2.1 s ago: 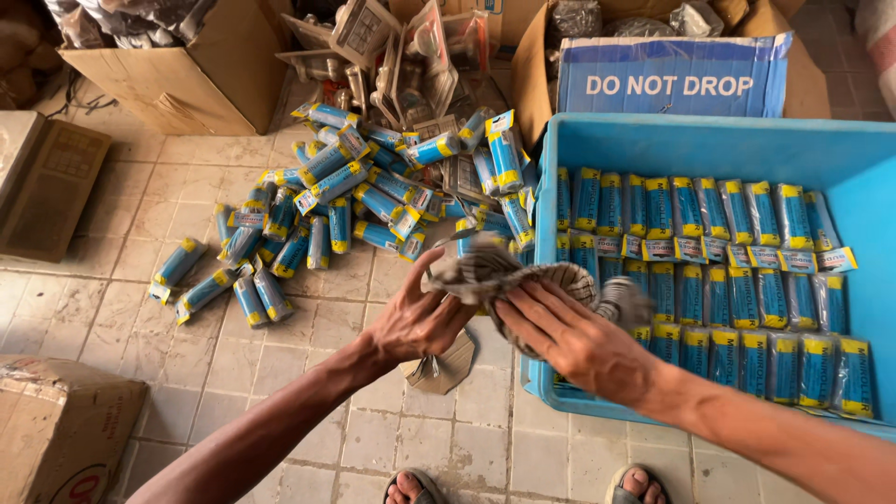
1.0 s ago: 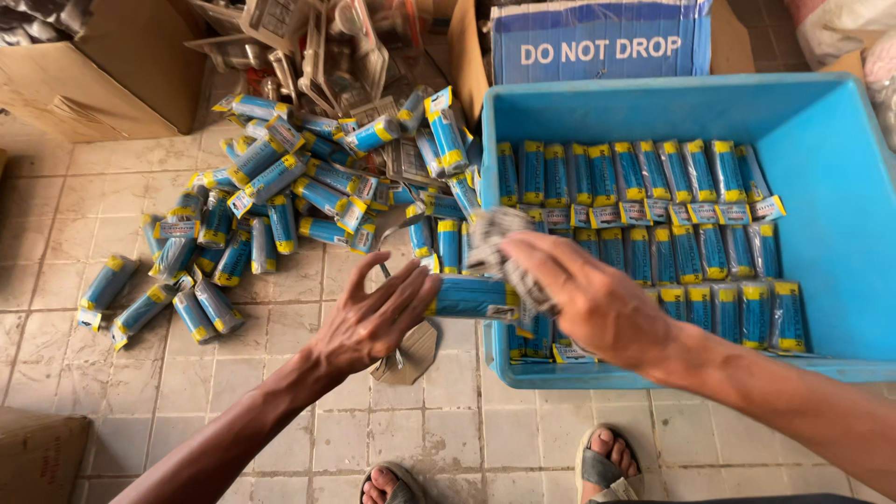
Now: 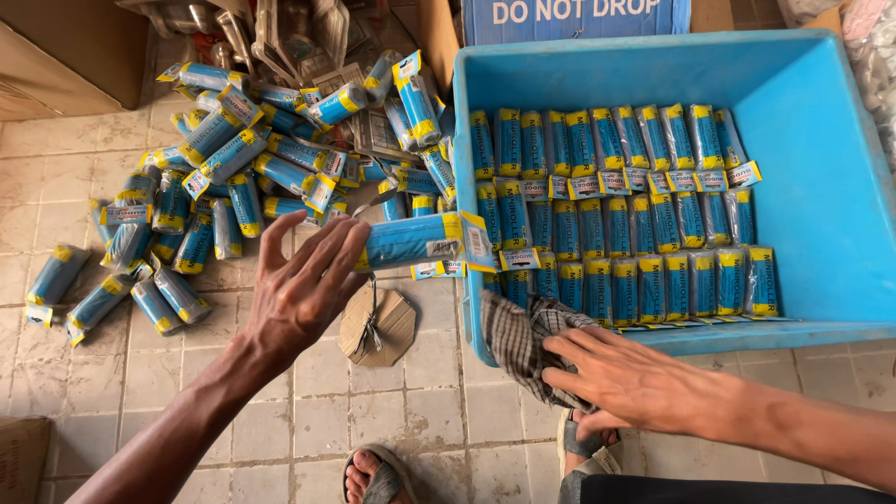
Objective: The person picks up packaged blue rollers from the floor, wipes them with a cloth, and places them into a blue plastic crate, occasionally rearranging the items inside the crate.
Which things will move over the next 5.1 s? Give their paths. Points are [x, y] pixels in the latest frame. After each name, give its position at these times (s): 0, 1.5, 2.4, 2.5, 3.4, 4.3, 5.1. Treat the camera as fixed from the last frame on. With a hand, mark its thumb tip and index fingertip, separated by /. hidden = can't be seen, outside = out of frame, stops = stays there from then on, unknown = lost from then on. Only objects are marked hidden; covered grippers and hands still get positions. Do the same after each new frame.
checked cloth: [532, 343] [558, 353] stops
packaged blue mini roller: [420, 241] [569, 240] [533, 228] [533, 228] [520, 213] stops
left hand: [374, 263]/[366, 227] [558, 239]/[565, 204] [508, 269]/[520, 212] [508, 269]/[523, 214] [479, 286]/[506, 252] [213, 336]/[185, 309] [208, 329]/[162, 301]
right hand: [578, 438]/[560, 382] [562, 270]/[566, 245] [529, 227]/[537, 218] [529, 226]/[541, 219] [520, 253]/[526, 260] [259, 315]/[257, 302] [158, 298]/[175, 313]

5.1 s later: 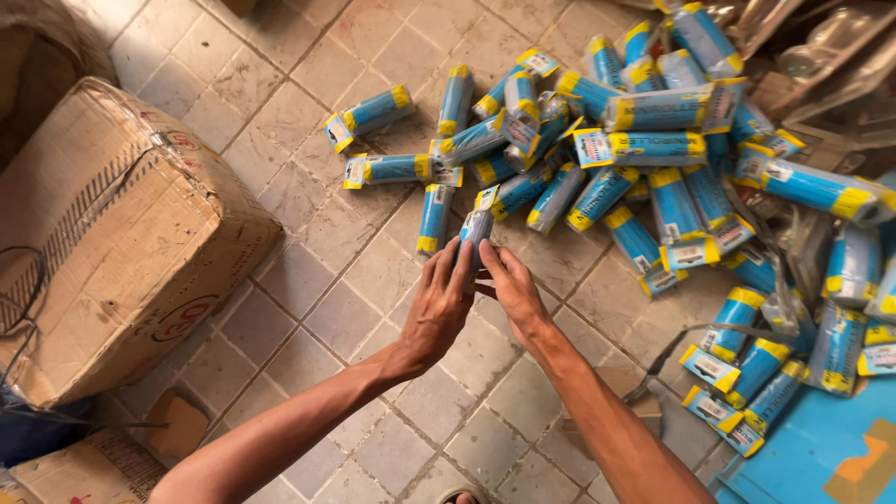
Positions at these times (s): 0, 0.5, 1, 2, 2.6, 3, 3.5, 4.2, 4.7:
packaged blue mini roller: [475, 235] [739, 311] outside outside outside outside outside outside outside
left hand: [470, 287]/[470, 242] [660, 347]/[682, 285] outside outside outside outside outside [824, 498]/outside outside
right hand: [473, 239]/[461, 254] [767, 301]/[733, 313] outside outside outside outside/[875, 492] outside outside outside

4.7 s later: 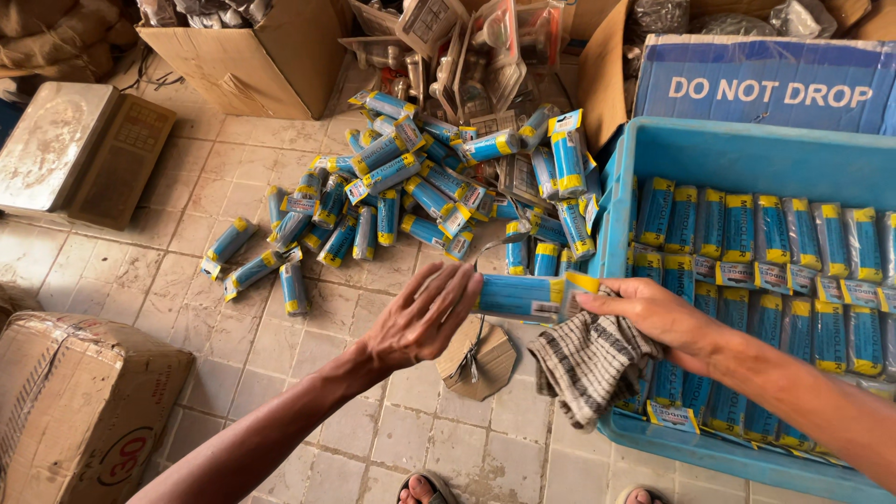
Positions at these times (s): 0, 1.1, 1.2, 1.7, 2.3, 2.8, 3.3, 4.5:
checked cloth: [591, 361] [592, 272] [539, 276] [583, 289] [688, 352] [622, 430] [641, 428] [641, 428]
packaged blue mini roller: [521, 297] [501, 304] [497, 299] [478, 280] [486, 267] [531, 298] [642, 330] [702, 306]
left hand: [466, 302]/[484, 282] [449, 312]/[466, 299] [463, 317]/[475, 308] [430, 300]/[433, 273] [452, 298]/[457, 280] [484, 313]/[477, 332] [614, 302]/[602, 306] [682, 323]/[697, 299]
right hand: [585, 300]/[570, 303] [574, 301]/[542, 274] [529, 325]/[488, 309] [598, 300]/[595, 269] [689, 439]/[679, 402] [629, 443]/[654, 432] [634, 362]/[639, 305] [692, 313]/[706, 322]

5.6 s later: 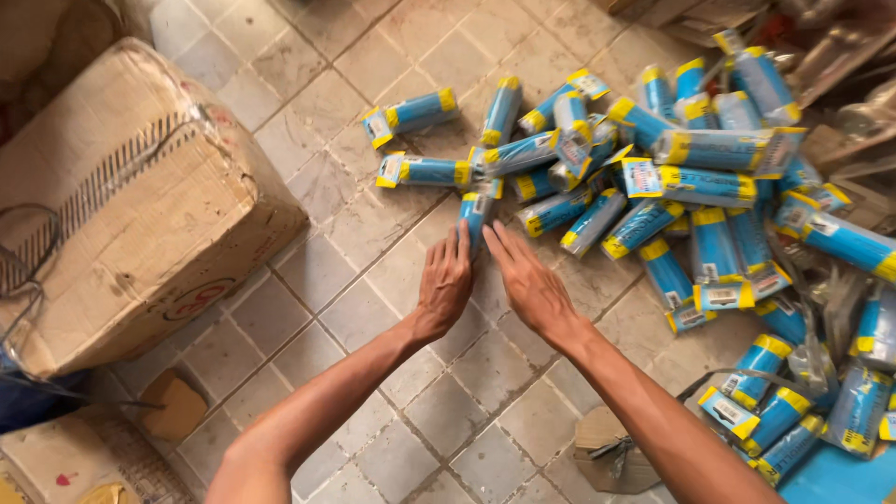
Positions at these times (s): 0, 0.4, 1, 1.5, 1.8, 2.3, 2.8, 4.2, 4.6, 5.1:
packaged blue mini roller: [475, 217] [494, 301] outside outside outside outside outside outside outside outside
left hand: [473, 260]/[464, 221] [482, 322]/[483, 283] outside outside outside outside outside outside outside outside
right hand: [510, 270]/[485, 229] [515, 308]/[500, 275] outside outside outside outside outside outside outside outside

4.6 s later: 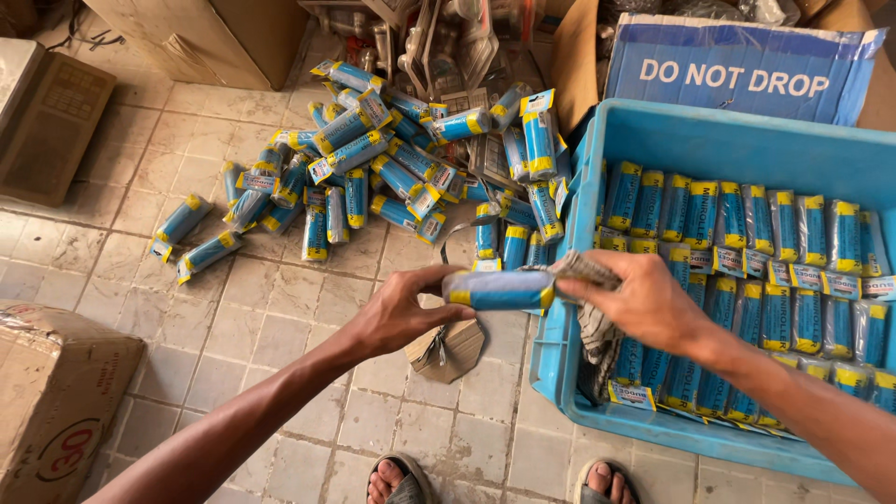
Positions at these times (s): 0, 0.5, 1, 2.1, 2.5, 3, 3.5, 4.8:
checked cloth: [595, 308] [599, 329] [510, 277] [577, 251] [555, 268] [568, 255] [577, 268] [542, 359]
packaged blue mini roller: [501, 290] [519, 295] hidden [477, 272] [477, 282] [480, 278] [462, 286] [483, 277]
left hand: [473, 314]/[472, 269] [461, 295]/[477, 271] [456, 301]/[465, 285] [422, 290]/[428, 262] [432, 295]/[438, 271] [430, 307]/[438, 271] [398, 288]/[417, 270] [432, 276]/[438, 258]
right hand: [570, 295]/[561, 279] [562, 285]/[570, 298] [516, 319]/[454, 302] [593, 287]/[560, 262] [575, 301]/[534, 281] [593, 287]/[562, 267] [605, 278]/[570, 260] [564, 423]/[550, 359]

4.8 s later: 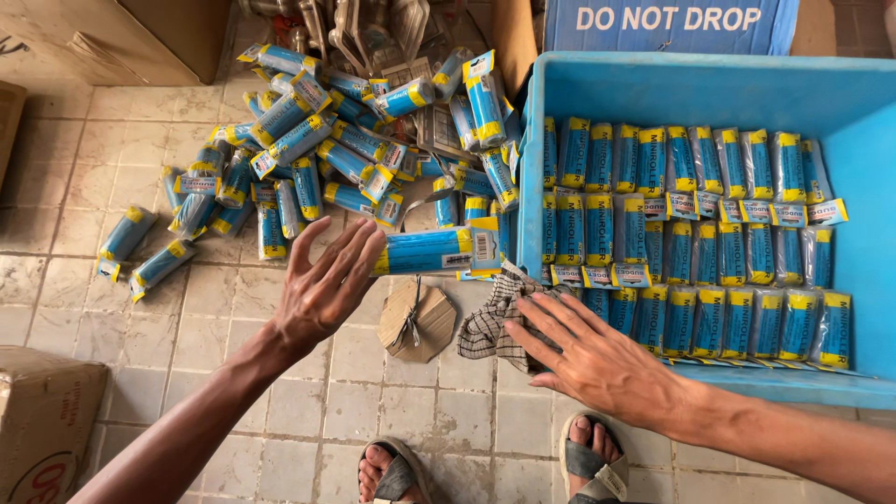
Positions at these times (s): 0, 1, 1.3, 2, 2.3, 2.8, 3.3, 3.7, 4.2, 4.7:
checked cloth: [504, 325] [524, 331] [524, 331] [524, 331] [524, 331] [524, 331] [524, 331] [524, 331] [524, 331] [530, 349]
packaged blue mini roller: [431, 251] [688, 248] [651, 250] [651, 232] stops
packaged blue mini roller: [270, 227] [270, 227] [270, 227] [270, 227] [270, 227] [270, 227] [271, 246] [273, 257] [396, 236] [446, 237]
left hand: [380, 256]/[381, 237] [662, 229]/[681, 197] [615, 267]/[638, 218] [635, 261]/[662, 230] [426, 307]/[440, 285] [298, 279]/[263, 253] [296, 277]/[266, 250] [273, 282]/[255, 255] [345, 247]/[364, 221] [388, 254]/[401, 221]
right hand: [531, 383]/[508, 323] [688, 260]/[713, 215] [656, 256]/[668, 222] [656, 267]/[669, 222] [603, 240]/[597, 220] [342, 253]/[327, 250] [300, 251]/[263, 238] [315, 268]/[298, 244] [482, 254]/[477, 217] [566, 360]/[568, 346]

